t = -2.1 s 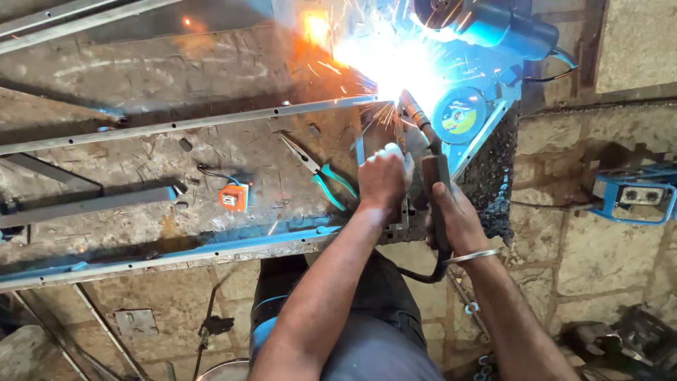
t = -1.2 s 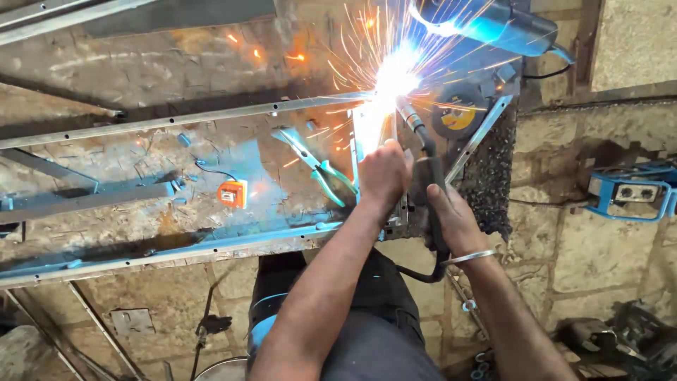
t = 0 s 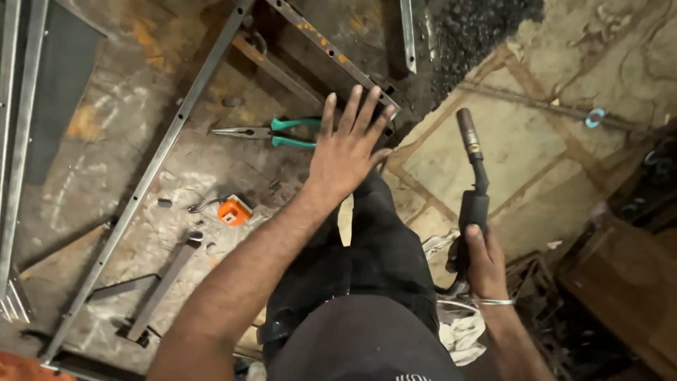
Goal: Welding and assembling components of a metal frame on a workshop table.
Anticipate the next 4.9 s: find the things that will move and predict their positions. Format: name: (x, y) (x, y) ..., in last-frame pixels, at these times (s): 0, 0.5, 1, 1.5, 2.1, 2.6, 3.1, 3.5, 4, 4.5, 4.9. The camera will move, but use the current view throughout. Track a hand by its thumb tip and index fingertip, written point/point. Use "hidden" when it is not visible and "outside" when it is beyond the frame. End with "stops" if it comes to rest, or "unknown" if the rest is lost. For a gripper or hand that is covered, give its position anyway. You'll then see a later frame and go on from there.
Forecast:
black MIG welding torch: (477, 197) (447, 201) (440, 192) (427, 193) (423, 187) (453, 192) (440, 192) (436, 186) (436, 187) (436, 187) (430, 187)
left hand: (389, 154)/(392, 105) (389, 145)/(397, 98) (384, 144)/(394, 107) (365, 150)/(368, 130) (367, 148)/(371, 132) (396, 146)/(398, 101) (382, 127)/(366, 62) (369, 130)/(361, 61) stops
right hand: (474, 225)/(463, 227) (445, 230)/(442, 221) (439, 224)/(435, 217) (426, 225)/(428, 210) (421, 215)/(425, 208) (450, 222)/(444, 216) (442, 225)/(438, 226) (439, 217)/(433, 215) (438, 216)/(432, 217) (437, 215)/(431, 212) (434, 215)/(428, 212)

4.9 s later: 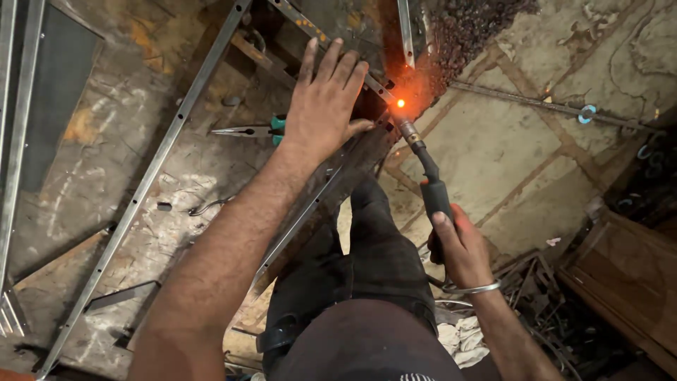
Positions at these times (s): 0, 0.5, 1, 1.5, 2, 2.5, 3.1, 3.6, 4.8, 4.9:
black MIG welding torch: (434, 185) (434, 185) (468, 185) (492, 170) (462, 154) (236, 245) (164, 348) outside outside outside
left hand: (368, 125)/(360, 62) (344, 92)/(359, 60) (355, 127)/(348, 92) (356, 77)/(352, 70) (308, 168)/(294, 132) outside outside/(53, 369) outside/(60, 378) (118, 380)/outside (118, 379)/(117, 380)
right hand: (439, 213)/(432, 210) (438, 213)/(432, 208) (470, 215)/(461, 209) (498, 200)/(488, 203) (477, 187)/(467, 189) (267, 260)/(269, 240) (172, 379)/(192, 359) outside outside outside

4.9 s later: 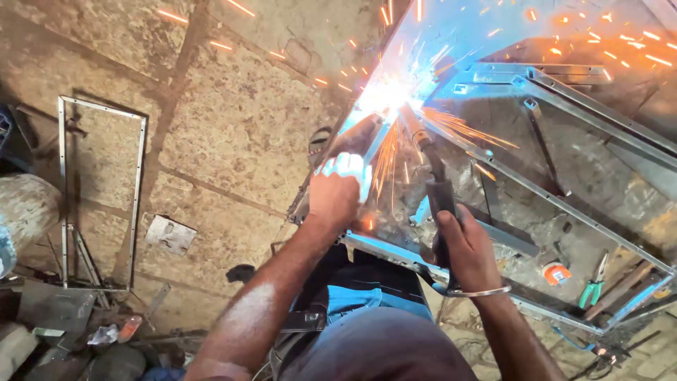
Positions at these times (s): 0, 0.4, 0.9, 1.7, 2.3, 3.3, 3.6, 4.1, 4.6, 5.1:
black MIG welding torch: (439, 185) (440, 185) (448, 189) (442, 194) (458, 240) (411, 270) (402, 260) (413, 265) (413, 265) (405, 267)
left hand: (362, 174)/(356, 171) (367, 171)/(356, 172) (369, 169)/(354, 172) (370, 179)/(355, 171) (371, 174)/(349, 157) (328, 224)/(288, 213) (329, 221)/(287, 212) (329, 218)/(288, 210) (328, 225)/(287, 214) (375, 243)/(366, 253)
right hand: (442, 213)/(437, 216) (442, 211)/(435, 221) (451, 218)/(444, 223) (444, 220)/(440, 232) (462, 273)/(459, 277) (423, 302)/(427, 283) (409, 290)/(415, 271) (422, 296)/(426, 277) (423, 295)/(430, 280) (418, 297)/(422, 278)

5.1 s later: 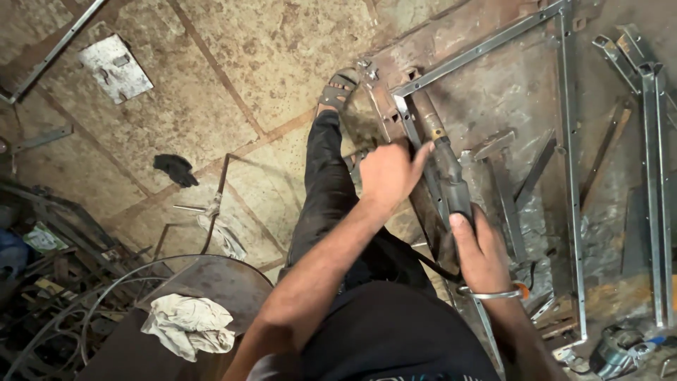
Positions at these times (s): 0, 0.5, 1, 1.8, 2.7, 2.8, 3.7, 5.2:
black MIG welding torch: (454, 184) (446, 172) (480, 183) (439, 185) (440, 183) (440, 182) (442, 184) (516, 286)
left hand: (432, 146)/(403, 160) (429, 144)/(407, 159) (402, 92)/(372, 114) (413, 153)/(386, 133) (412, 150)/(399, 147) (413, 148)/(394, 131) (422, 150)/(392, 125) (438, 67)/(422, 64)
right hand: (458, 215)/(458, 207) (448, 202)/(449, 196) (478, 215)/(471, 214) (444, 215)/(446, 205) (443, 215)/(454, 201) (443, 215)/(450, 204) (447, 214)/(456, 201) (510, 309)/(490, 314)

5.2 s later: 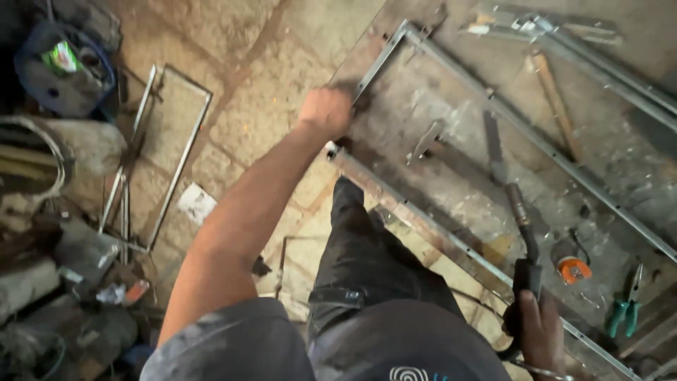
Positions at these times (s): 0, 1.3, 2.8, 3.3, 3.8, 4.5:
black MIG welding torch: (528, 264) outside hidden hidden hidden (536, 348)
rectangular steel tube frame: (545, 147) (545, 147) (572, 156) (536, 154) (525, 157) (516, 146)
left hand: (349, 112)/(339, 115) (418, 168)/(424, 156) (367, 105)/(351, 93) (363, 63)/(346, 60) (351, 77)/(342, 67) (340, 70)/(324, 72)
right hand: (527, 289)/(518, 304) outside (638, 290)/(633, 296) unknown

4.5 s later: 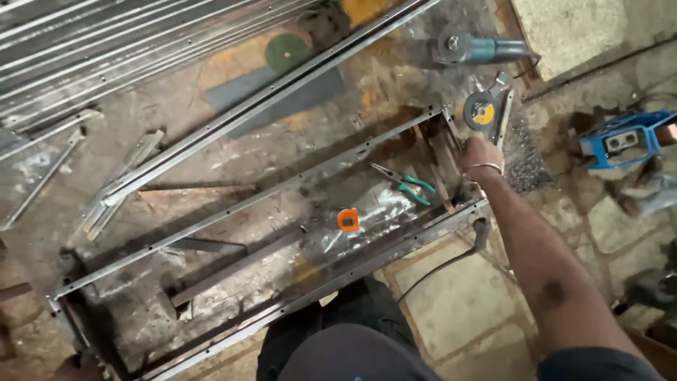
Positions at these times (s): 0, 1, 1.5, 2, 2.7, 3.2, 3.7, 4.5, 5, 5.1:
black MIG welding torch: (481, 229) (481, 229) (481, 229) (481, 229) (481, 229) (471, 244) (587, 304) (569, 294) stops
rectangular steel tube frame: (264, 195) (263, 180) (268, 171) (254, 167) (291, 183) (267, 172) stops
left hand: (101, 342)/(97, 354) (48, 360)/(60, 367) unknown
right hand: (459, 143)/(466, 147) (479, 140)/(480, 134) outside (537, 170)/(537, 164) (551, 193)/(560, 192) (474, 256)/(482, 243) (600, 324)/(581, 323) (591, 309)/(574, 315) stops

